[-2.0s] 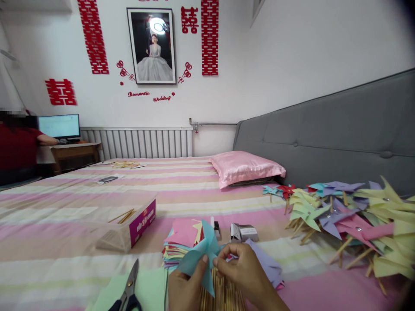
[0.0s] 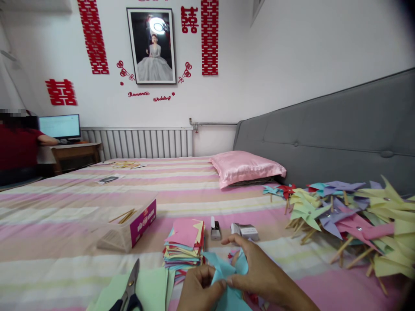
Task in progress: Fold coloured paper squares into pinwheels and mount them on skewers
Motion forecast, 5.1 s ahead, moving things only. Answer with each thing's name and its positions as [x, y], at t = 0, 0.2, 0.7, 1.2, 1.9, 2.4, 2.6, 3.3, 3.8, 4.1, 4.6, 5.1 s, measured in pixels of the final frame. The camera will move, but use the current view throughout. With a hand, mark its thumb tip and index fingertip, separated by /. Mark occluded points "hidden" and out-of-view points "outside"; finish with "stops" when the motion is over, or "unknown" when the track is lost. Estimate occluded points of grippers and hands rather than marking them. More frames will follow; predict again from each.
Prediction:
light blue paper pinwheel: [226, 278] [225, 275] [203, 260] [201, 258] [203, 253] [205, 249] [205, 249] [196, 251] [194, 250] [195, 250] [195, 250] [200, 250]
left hand: [230, 280]/[223, 287] [229, 276]/[221, 284] [203, 256]/[201, 260] [202, 253]/[200, 257] [203, 253]/[203, 257] [208, 257]/[208, 262] [209, 258]/[208, 264] [196, 252]/[196, 256] [193, 253]/[193, 253] [194, 253]/[194, 253] [195, 252]/[195, 255] [200, 253]/[199, 258]
right hand: [236, 283]/[223, 245] [233, 276]/[222, 240] [230, 250]/[225, 239] [214, 286]/[197, 275] [210, 262]/[211, 270] [212, 260]/[213, 269] [211, 260]/[212, 269] [244, 245]/[238, 243] [214, 264]/[209, 269] [216, 262]/[210, 272] [234, 240]/[229, 236] [228, 235]/[228, 235]

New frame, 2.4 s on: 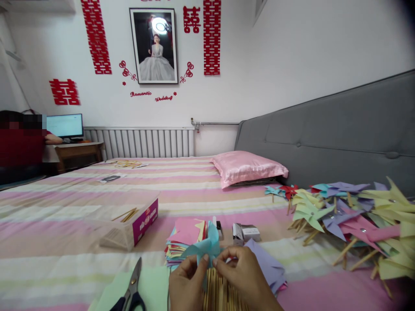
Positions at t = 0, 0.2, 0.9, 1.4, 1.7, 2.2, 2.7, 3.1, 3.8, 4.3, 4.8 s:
light blue paper pinwheel: [207, 248] [208, 248] [199, 250] [196, 249] [197, 249] [198, 249] [202, 249] [206, 249] [209, 250] stops
left hand: [211, 256]/[210, 261] [211, 257]/[210, 263] [199, 251]/[198, 255] [195, 252]/[195, 252] [196, 252]/[196, 253] [197, 251]/[197, 254] [202, 252]/[201, 257] [208, 255]/[207, 260] [214, 257]/[213, 265] stops
right hand: [214, 259]/[215, 268] [213, 259]/[214, 268] [246, 245]/[240, 242] [216, 263]/[210, 269] [218, 262]/[212, 271] [236, 240]/[231, 236] [231, 234]/[230, 234] [215, 260]/[213, 265] [214, 259]/[214, 263] [214, 256]/[216, 263] [216, 254]/[219, 239]

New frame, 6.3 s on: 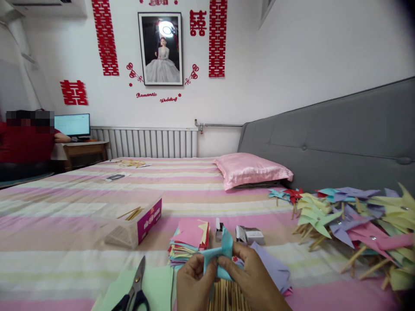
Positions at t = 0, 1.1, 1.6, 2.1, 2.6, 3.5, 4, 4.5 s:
light blue paper pinwheel: [219, 255] [225, 255] [245, 244] [244, 247] [246, 250] [241, 284] [238, 280] [237, 279]
left hand: [219, 258]/[217, 260] [226, 261]/[224, 263] [227, 283]/[226, 307] unknown
right hand: [219, 255]/[211, 247] [223, 259]/[216, 255] [244, 242]/[239, 242] [243, 248]/[239, 247] [248, 252]/[245, 253] [239, 272]/[240, 273] [239, 275]/[243, 272] [239, 279]/[243, 271]

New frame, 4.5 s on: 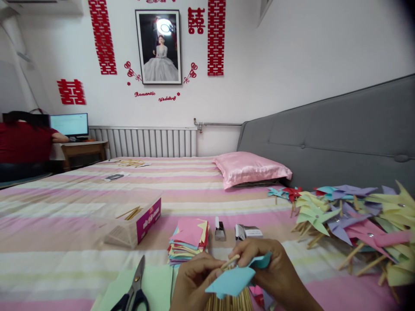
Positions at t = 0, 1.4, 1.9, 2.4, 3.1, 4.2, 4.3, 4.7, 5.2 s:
light blue paper pinwheel: [236, 277] [230, 272] [229, 274] [231, 274] [238, 237] [227, 229] [228, 229] [228, 230] [234, 241]
wooden skewer: [224, 265] [229, 259] [229, 259] hidden hidden [220, 253] [221, 253] [220, 254] [220, 260]
silver thumbtack: hidden hidden hidden hidden [238, 237] [227, 228] [228, 229] [228, 230] [234, 240]
left hand: [223, 274]/[226, 266] [224, 270]/[230, 277] [226, 273]/[229, 272] [227, 278]/[227, 296] [229, 263]/[233, 280] [223, 259]/[227, 263] [224, 260]/[228, 263] [224, 260]/[228, 265] [218, 261]/[225, 273]
right hand: [238, 278]/[242, 270] [239, 268]/[245, 272] [237, 264]/[242, 272] [238, 265]/[243, 271] [243, 235]/[243, 229] [253, 226]/[250, 208] [252, 227]/[246, 211] [254, 232]/[243, 222] [254, 247]/[250, 251]

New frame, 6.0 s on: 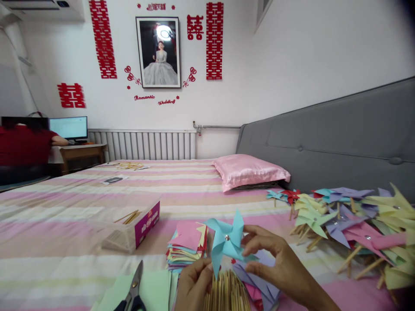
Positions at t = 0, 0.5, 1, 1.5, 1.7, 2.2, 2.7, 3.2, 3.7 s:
light blue paper pinwheel: [227, 238] [234, 251] [233, 245] [238, 255] [240, 258] [234, 249] [233, 246] [240, 251] [240, 251]
silver thumbtack: [227, 238] [234, 251] [233, 245] [238, 255] [240, 259] [234, 249] [233, 246] hidden hidden
left hand: [216, 262]/[221, 275] [215, 270]/[221, 287] [218, 267]/[224, 276] [217, 273]/[224, 284] [214, 276]/[224, 288] [214, 270]/[223, 279] [214, 271]/[223, 278] [215, 275]/[226, 284] [215, 274]/[225, 283]
right hand: [243, 264]/[242, 256] [255, 258]/[251, 249] [243, 260]/[247, 262] [255, 247]/[246, 232] [264, 260]/[248, 244] [248, 256]/[249, 259] [244, 255]/[245, 259] [245, 254]/[241, 248] [244, 253]/[236, 246]

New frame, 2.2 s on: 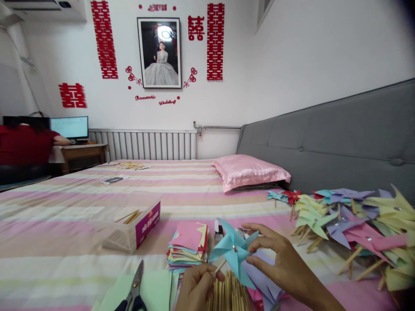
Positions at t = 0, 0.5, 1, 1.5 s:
right hand: [249, 256]/[250, 259] [245, 255]/[246, 259] [246, 254]/[242, 248] [244, 253]/[237, 246]

